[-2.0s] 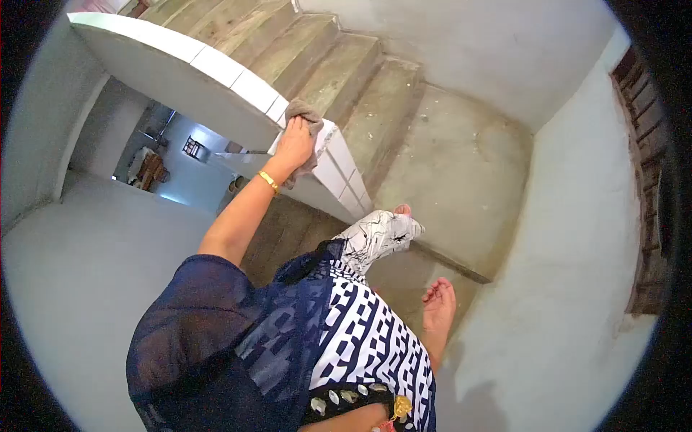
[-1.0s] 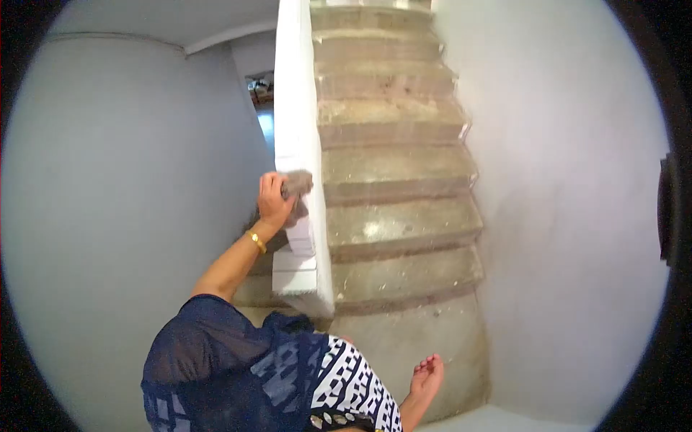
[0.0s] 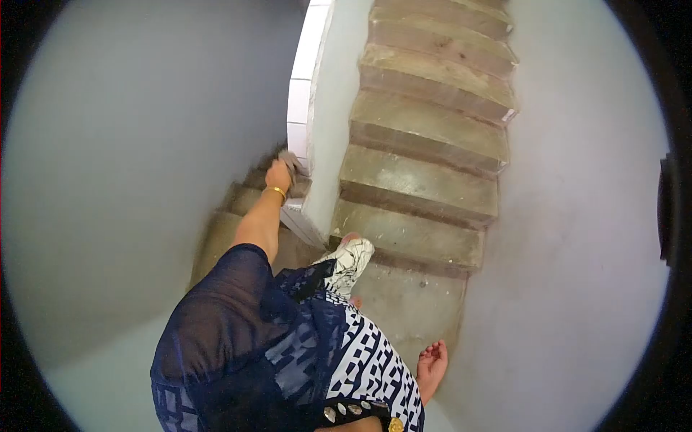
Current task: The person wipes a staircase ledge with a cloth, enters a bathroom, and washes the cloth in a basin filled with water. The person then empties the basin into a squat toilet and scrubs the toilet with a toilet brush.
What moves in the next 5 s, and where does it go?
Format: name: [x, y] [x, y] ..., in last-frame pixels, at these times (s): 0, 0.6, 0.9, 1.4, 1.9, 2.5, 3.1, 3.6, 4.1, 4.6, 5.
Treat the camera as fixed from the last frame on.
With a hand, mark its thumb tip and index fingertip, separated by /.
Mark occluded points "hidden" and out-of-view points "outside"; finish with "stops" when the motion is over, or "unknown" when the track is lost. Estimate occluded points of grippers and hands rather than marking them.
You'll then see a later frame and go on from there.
gray-brown cloth: [289, 166] [312, 80] outside outside outside outside outside outside outside outside outside
left hand: [284, 171]/[282, 165] [313, 70]/[297, 66] outside outside outside outside outside outside outside outside unknown
right hand: [444, 346]/[443, 343] [463, 261]/[461, 259] [466, 189]/[463, 188] [458, 87]/[455, 87] [463, 65]/[459, 65] [467, 16]/[466, 17] [475, 11]/[474, 12] [473, 4]/[471, 5] outside outside outside

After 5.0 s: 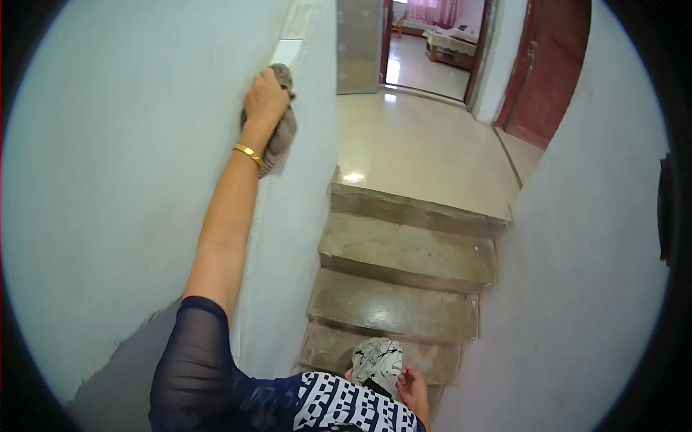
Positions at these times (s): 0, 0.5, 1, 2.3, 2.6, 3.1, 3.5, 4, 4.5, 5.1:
gray-brown cloth: [281, 117] [302, 66] [295, 63] [322, 18] [429, 7] outside outside outside outside [565, 33]
left hand: [284, 88]/[269, 77] [297, 41]/[295, 31] [286, 51]/[282, 32] [322, 14]/[310, 5] [426, 7]/outside outside outside outside outside [565, 30]/[566, 35]
right hand: [411, 369]/[408, 369] [430, 305]/[425, 305] [493, 272]/[489, 271] [576, 62]/[575, 65] unknown

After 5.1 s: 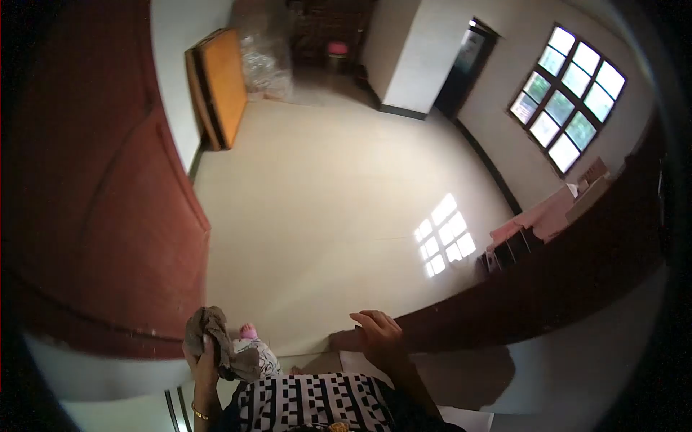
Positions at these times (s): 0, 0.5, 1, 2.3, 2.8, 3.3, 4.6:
gray-brown cloth: [220, 343] [244, 174] [320, 131] hidden hidden [354, 138] [375, 130]
left hand: [202, 334]/[197, 320] [243, 150]/[248, 154] [319, 114]/[326, 117] unknown
right hand: [360, 327]/[357, 316] [405, 220]/[408, 210] [527, 217]/[553, 184] unknown

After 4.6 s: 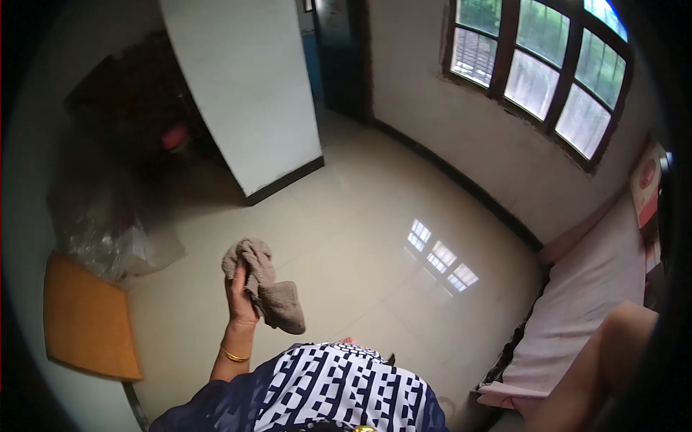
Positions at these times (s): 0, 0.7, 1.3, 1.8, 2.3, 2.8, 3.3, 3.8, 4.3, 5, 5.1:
gray-brown cloth: [264, 284] [317, 184] [353, 86] [334, 50] [331, 53] [318, 45] [309, 49] [312, 54] [313, 60] [319, 71] [319, 72]
left hand: [240, 259]/[252, 250] [289, 156]/[299, 150] [331, 74]/[335, 77] [327, 43]/[319, 50] [319, 47]/[317, 50] [311, 41]/[309, 48] [306, 44]/[303, 52] [311, 48]/[307, 57] [313, 54]/[308, 63] [317, 66]/[313, 73] [317, 67]/[313, 74]

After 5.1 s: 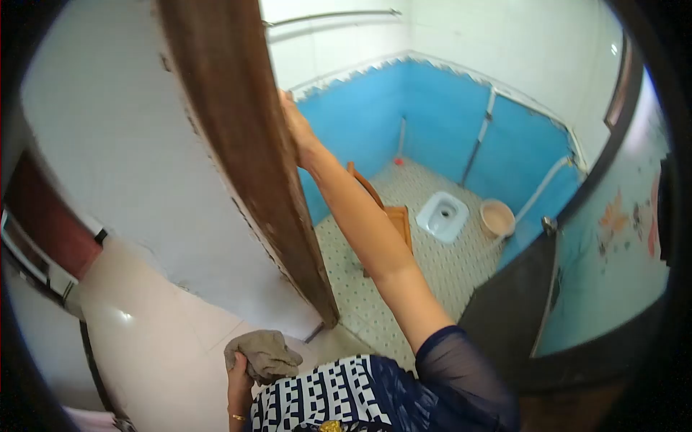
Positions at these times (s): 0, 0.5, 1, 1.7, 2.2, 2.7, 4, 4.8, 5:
gray-brown cloth: [265, 355] [334, 324] [438, 288] [480, 268] [478, 195] [459, 187] [429, 170] [466, 193] [461, 200]
left hand: [236, 349]/[249, 338] [309, 323]/[319, 313] [430, 263]/[433, 268] [428, 237]/[426, 242] [473, 188]/[473, 193] [457, 181]/[456, 186] [433, 171]/[431, 173] [470, 189]/[471, 192] [462, 195]/[464, 198]
right hand: [284, 96]/[270, 99] [375, 275]/[370, 277] [464, 292]/[442, 289] [489, 262]/[482, 264] [485, 187]/[478, 191] [495, 220]/[493, 224] [481, 218]/[480, 223] [472, 227]/[471, 230] [476, 227]/[475, 230]

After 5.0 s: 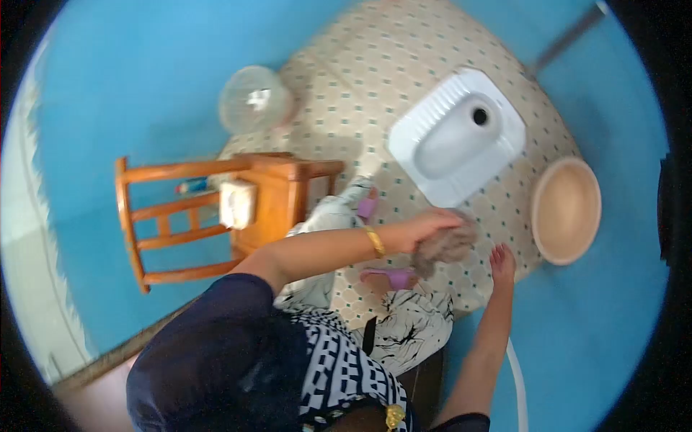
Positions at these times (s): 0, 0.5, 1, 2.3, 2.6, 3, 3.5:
gray-brown cloth: [446, 243] [466, 235] [473, 238] [459, 287] [476, 296] [495, 288] [489, 288]
peach plastic basin: [566, 211] [566, 205] [557, 207] [490, 232] stops
white water hose: [519, 387] [519, 387] [519, 387] [528, 323] [523, 319] [534, 326] [559, 418]
left hand: [460, 225]/[469, 227] [474, 219]/[479, 223] [492, 221]/[493, 230] [482, 294]/[476, 298] [507, 277]/[507, 288] [513, 264]/[515, 280] [514, 266]/[515, 277]
right hand: [505, 245]/[501, 243] [549, 228]/[541, 222] [534, 235]/[532, 232] [516, 302]/[525, 299] [514, 295]/[519, 289] [528, 407]/[536, 416] unknown

